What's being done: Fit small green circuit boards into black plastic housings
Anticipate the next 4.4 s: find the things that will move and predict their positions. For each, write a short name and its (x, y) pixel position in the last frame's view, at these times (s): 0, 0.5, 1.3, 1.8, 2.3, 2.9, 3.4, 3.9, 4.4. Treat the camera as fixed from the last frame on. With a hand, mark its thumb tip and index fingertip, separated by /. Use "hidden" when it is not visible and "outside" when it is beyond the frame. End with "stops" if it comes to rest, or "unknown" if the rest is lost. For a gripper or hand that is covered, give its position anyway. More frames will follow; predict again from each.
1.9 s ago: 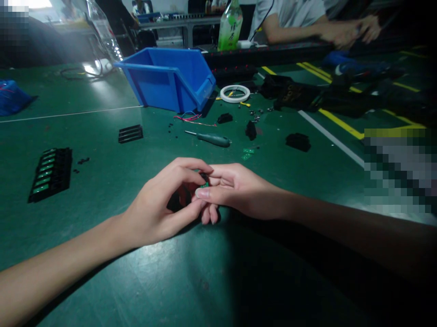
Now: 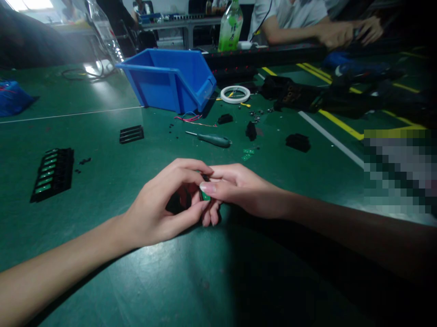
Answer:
right hand: (196, 195)/(196, 201) (200, 180)/(200, 197) (195, 190)/(195, 195) (194, 201)/(193, 196) (195, 201)/(195, 194) (194, 203)/(194, 194) (194, 200)/(197, 195) (194, 194)/(195, 194) (198, 176)/(200, 195)

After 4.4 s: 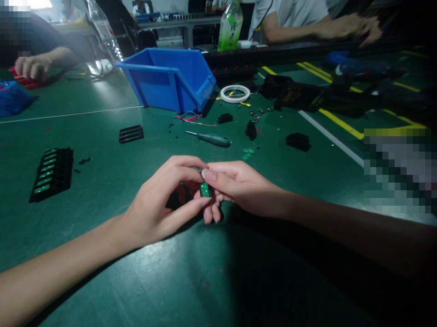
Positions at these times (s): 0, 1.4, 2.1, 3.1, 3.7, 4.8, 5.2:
right hand: (198, 175)/(200, 194) (198, 170)/(200, 195) (200, 174)/(200, 194) (195, 199)/(194, 196) stops

